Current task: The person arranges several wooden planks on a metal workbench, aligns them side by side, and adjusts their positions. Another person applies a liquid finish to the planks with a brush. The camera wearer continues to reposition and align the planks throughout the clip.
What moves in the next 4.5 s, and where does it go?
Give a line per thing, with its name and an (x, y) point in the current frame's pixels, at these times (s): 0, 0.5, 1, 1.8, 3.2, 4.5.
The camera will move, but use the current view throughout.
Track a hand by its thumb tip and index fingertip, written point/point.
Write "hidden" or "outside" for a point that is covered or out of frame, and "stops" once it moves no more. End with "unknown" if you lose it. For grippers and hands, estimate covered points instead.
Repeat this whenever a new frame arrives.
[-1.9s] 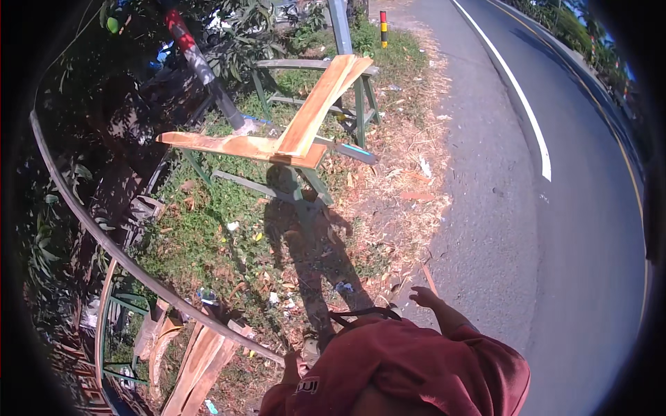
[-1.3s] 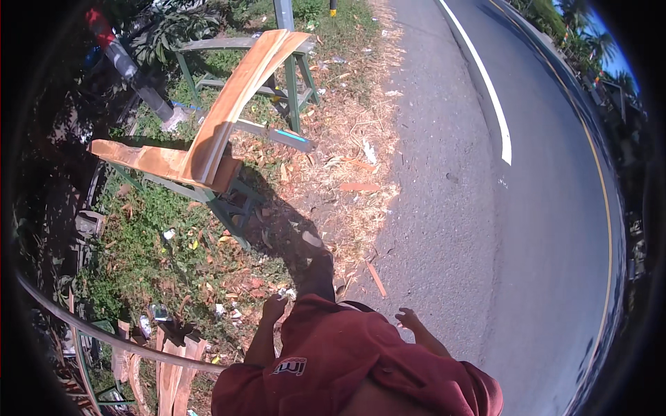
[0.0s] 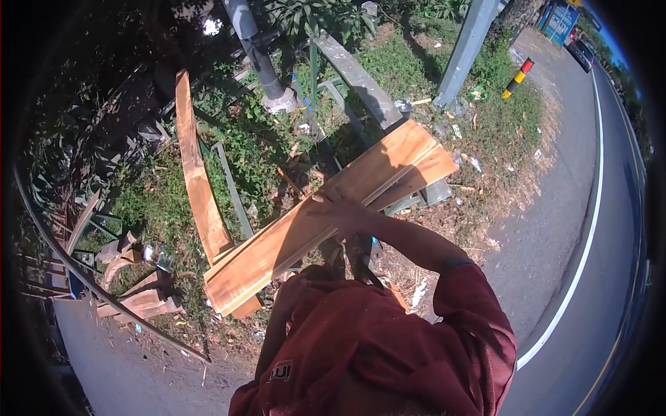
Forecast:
light wooden plank: (317, 215) (322, 224) (293, 177) (283, 153) (269, 110) (269, 110)
wide light wooden plank: hidden hidden (293, 218) (293, 218) (289, 174) (278, 124)
left hand: (304, 282)/(306, 277) (305, 277)/(301, 270) (292, 272)/(299, 270) (275, 275)/(281, 289) (279, 207)/(275, 206) (238, 160)/(247, 159)
right hand: (340, 239)/(310, 215) (342, 229)/(303, 213) (318, 177)/(284, 163) (294, 152)/(270, 142) (316, 164)/(318, 158) (316, 117)/(316, 119)

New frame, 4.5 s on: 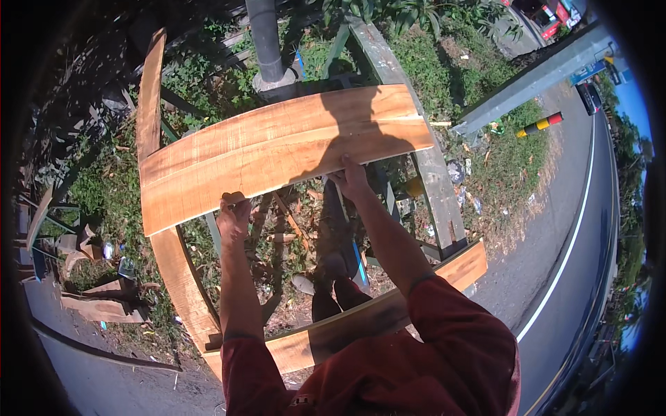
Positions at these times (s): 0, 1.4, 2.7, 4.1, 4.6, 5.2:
light wooden plank: (273, 122) (273, 122) (273, 122) (273, 122) (273, 122) (293, 122)
dark-stained wooden plank: (354, 323) (294, 216) (296, 194) stops
narrow wooden plank: hidden (337, 325) (295, 335) (327, 240) (317, 234) (318, 232)
left hand: (220, 201)/(232, 196) (245, 251)/(248, 219) (306, 330)/(307, 314) (254, 268)/(242, 235) (222, 192)/(214, 177) (250, 122)/(242, 126)
right hand: (341, 157)/(338, 155) (343, 232)/(316, 204) (368, 300)/(342, 282) (389, 240)/(403, 232) (392, 222)/(390, 213) (398, 224)/(379, 217)

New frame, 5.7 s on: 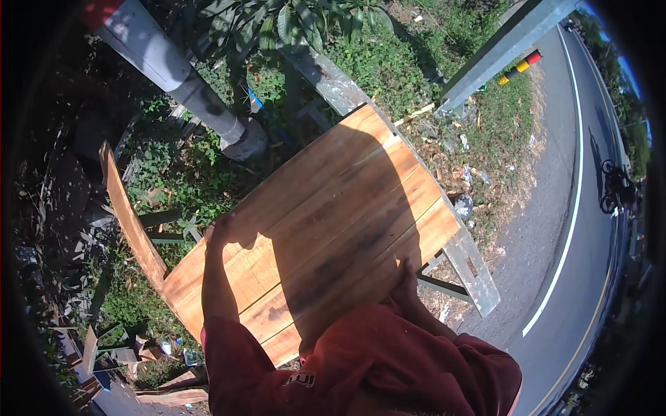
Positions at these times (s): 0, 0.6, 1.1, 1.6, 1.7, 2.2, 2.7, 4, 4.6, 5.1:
light wooden plank: (273, 189) (256, 181) (241, 171) (247, 179) (247, 179) (247, 179) (247, 179) (247, 179) (247, 179) (241, 163)
narrow wooden plank: (343, 291) (316, 281) (312, 261) (306, 265) (286, 295) stops
long rough-edged wooden board: (152, 265) (152, 265) (152, 265) (152, 265) (152, 265) (152, 265) (163, 251) (157, 260) (158, 257) (145, 247)
left hand: (231, 215)/(228, 217) (225, 192)/(224, 195) (214, 185)/(216, 187) (191, 204)/(178, 197) (166, 242)/(156, 240) (165, 299)/(167, 297) (169, 291)/(175, 287) (177, 296)/(173, 285) (175, 279)/(172, 270) (181, 279)/(173, 281)
right hand: (409, 259)/(393, 254) (381, 238)/(380, 227) (379, 208)/(371, 206) (393, 212)/(395, 214) (406, 203)/(415, 201) (198, 185)/(199, 175) (163, 213)/(160, 205) (168, 194)/(170, 186) (172, 192)/(176, 185) (224, 165)/(225, 155)

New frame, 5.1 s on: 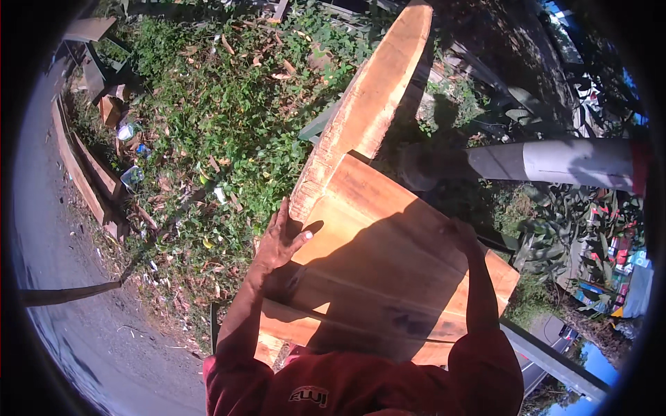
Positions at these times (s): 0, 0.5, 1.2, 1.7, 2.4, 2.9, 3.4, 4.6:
wide light wooden plank: (401, 265) (401, 265) (394, 255) (397, 256) (393, 256) (386, 251) stops
narrow wooden plank: (349, 341) (349, 341) (349, 341) (349, 341) (349, 341) (376, 333) (372, 330) (354, 333)
left hand: (312, 238)/(282, 201) (302, 239)/(280, 202) (344, 184)/(315, 165) (340, 182)/(310, 171) (323, 187)/(296, 164) (246, 281)/(228, 274) (262, 273)/(231, 263) (288, 283)/(255, 257)
right hand: (444, 229)/(450, 222) (465, 234)/(479, 224) (496, 280)/(503, 280) (496, 293)/(501, 288) (486, 310)/(494, 305) (467, 324)/(474, 326) (459, 331)/(472, 333) (404, 200)/(415, 186)

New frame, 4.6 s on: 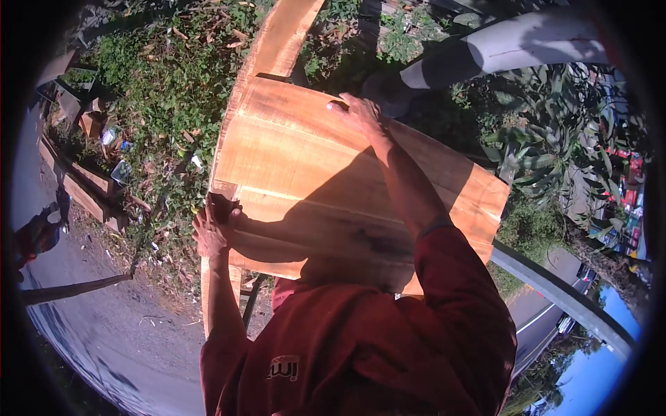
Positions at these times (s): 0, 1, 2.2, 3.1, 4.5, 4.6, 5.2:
light wooden plank: (380, 133) (383, 131) (383, 131) (383, 131) (422, 152) stops
narrow wooden plank: (328, 263) (361, 250) stops
open metal can: hidden hidden hidden (120, 359) (120, 359) (120, 359) (117, 333)
left hand: (238, 212)/(206, 194) (211, 201)/(193, 198) (309, 219)/(290, 192) (345, 226)/(331, 197) (270, 279)/(247, 271) (216, 303)/(190, 312) (163, 293)/(121, 300)
right hand: (331, 107)/(345, 93) (474, 246)/(478, 248) (451, 185)/(467, 180) (377, 121)/(388, 110) (355, 239)/(362, 214) (299, 281)/(294, 257) (126, 391)/(121, 384)

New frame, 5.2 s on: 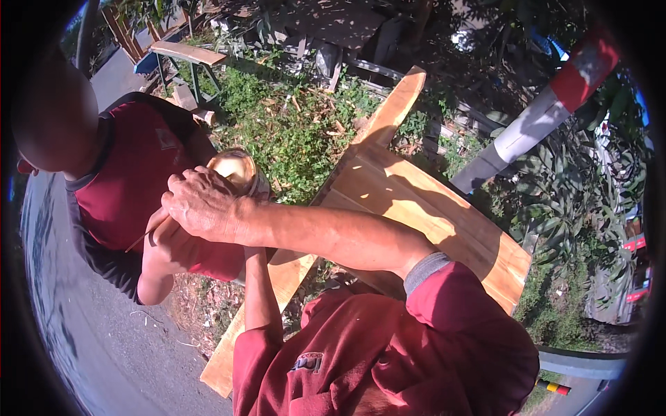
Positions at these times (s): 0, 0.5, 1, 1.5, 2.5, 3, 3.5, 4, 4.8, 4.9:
open metal can: (237, 177) (254, 205) (383, 229) (437, 252) (437, 258) (444, 265) (446, 269) (446, 265) (424, 267) (416, 264)
flat wooden stirring stick: (166, 215) (214, 159) (446, 200) (497, 246) (491, 268) (495, 269) (491, 271) (491, 266) (463, 262) (451, 261)
left hand: (276, 205)/(229, 190) (290, 204)/(238, 187) (386, 258)/(355, 210) (421, 276)/(414, 233) (412, 277)/(409, 233) (424, 278)/(423, 240) (424, 273)/(427, 242) (424, 273)/(435, 240) (404, 281)/(406, 245) (402, 283)/(398, 245)
right hand: (179, 213)/(182, 206) (237, 179)/(240, 172) (414, 218)/(407, 211) (461, 250)/(459, 237) (464, 272)/(461, 264) (474, 270)/(468, 264) (472, 270)/(468, 269) (474, 266)/(471, 265) (447, 266)/(442, 265) (437, 266)/(432, 264)

